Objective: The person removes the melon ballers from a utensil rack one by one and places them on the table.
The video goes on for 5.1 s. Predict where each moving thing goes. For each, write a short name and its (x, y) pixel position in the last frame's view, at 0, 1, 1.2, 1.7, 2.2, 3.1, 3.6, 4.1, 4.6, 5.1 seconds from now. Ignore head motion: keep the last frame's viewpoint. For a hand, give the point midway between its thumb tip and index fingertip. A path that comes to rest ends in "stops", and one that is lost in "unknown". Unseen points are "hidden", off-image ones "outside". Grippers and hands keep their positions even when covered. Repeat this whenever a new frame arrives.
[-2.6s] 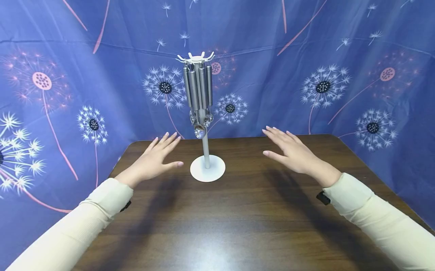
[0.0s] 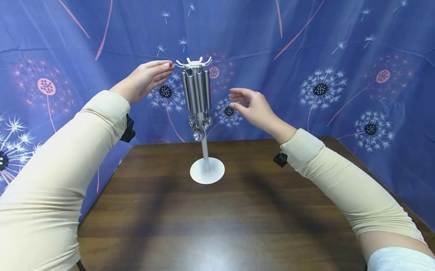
steel melon baller with round scoop: (209, 96) (208, 96) (209, 95) (212, 92) (215, 90) (222, 92) (226, 97) (229, 103) (232, 109) (233, 113)
left hand: (172, 61) (188, 56) (185, 57) (185, 60) (182, 60) (182, 62) stops
right hand: (234, 96) (212, 94) (212, 93) (214, 90) (217, 88) (225, 90) (229, 95) (232, 100) (234, 105) (236, 110)

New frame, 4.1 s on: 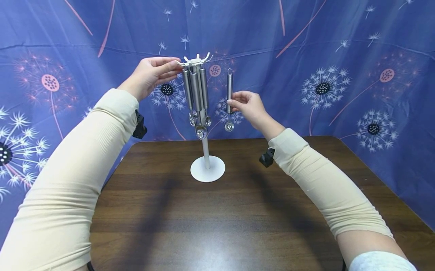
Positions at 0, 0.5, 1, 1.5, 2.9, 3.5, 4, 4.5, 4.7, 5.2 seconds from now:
steel melon baller with round scoop: (230, 101) (232, 107) (233, 111) (234, 114) (234, 124) (236, 129) (236, 133) (237, 139) (235, 141) (234, 149)
right hand: (233, 98) (234, 103) (236, 108) (237, 112) (238, 121) (240, 126) (240, 130) (240, 136) (239, 139) (238, 146)

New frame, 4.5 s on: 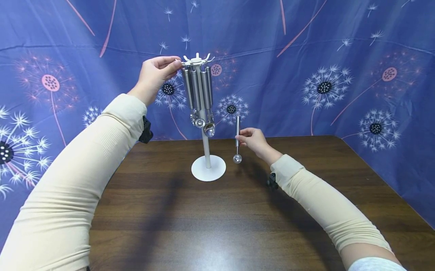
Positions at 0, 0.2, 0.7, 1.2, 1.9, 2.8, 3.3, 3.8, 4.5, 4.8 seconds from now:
steel melon baller with round scoop: (238, 139) (237, 141) (235, 149) (236, 156) (237, 165) (235, 170) stops
right hand: (241, 136) (240, 139) (239, 146) (239, 153) (240, 163) (239, 168) stops

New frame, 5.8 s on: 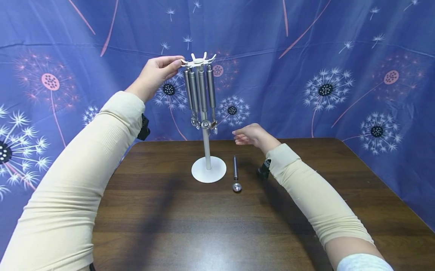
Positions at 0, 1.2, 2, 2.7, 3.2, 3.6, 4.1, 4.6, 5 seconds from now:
steel melon baller with oval scoop: (212, 96) (212, 96) (212, 96) (215, 91) (223, 89) (225, 93) (227, 94) (229, 98) (232, 101)
right hand: (238, 134) (220, 102) (216, 89) (219, 84) (226, 85) (229, 90) (231, 91) (233, 94) (236, 98)

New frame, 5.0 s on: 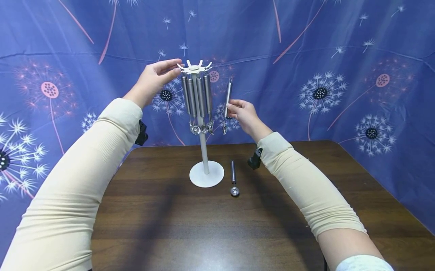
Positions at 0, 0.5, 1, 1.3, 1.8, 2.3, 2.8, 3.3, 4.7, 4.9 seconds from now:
steel melon baller with oval scoop: (227, 105) (228, 110) (231, 116) (233, 120) (236, 128) (238, 138) (239, 149) (239, 159) (241, 176) (241, 177)
right hand: (231, 102) (232, 106) (236, 112) (238, 115) (240, 123) (242, 134) (243, 145) (243, 156) (245, 173) (245, 173)

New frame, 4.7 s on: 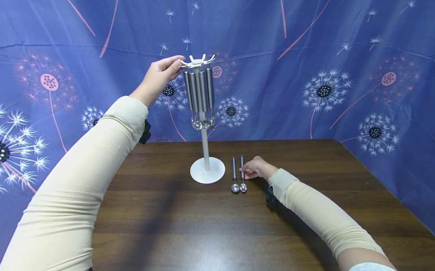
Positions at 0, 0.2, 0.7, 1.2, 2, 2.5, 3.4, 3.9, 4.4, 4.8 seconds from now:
right hand: (246, 170) (246, 171) (247, 170) (248, 169) (245, 160) (237, 137) (228, 113) (218, 97) (215, 88) (216, 86)

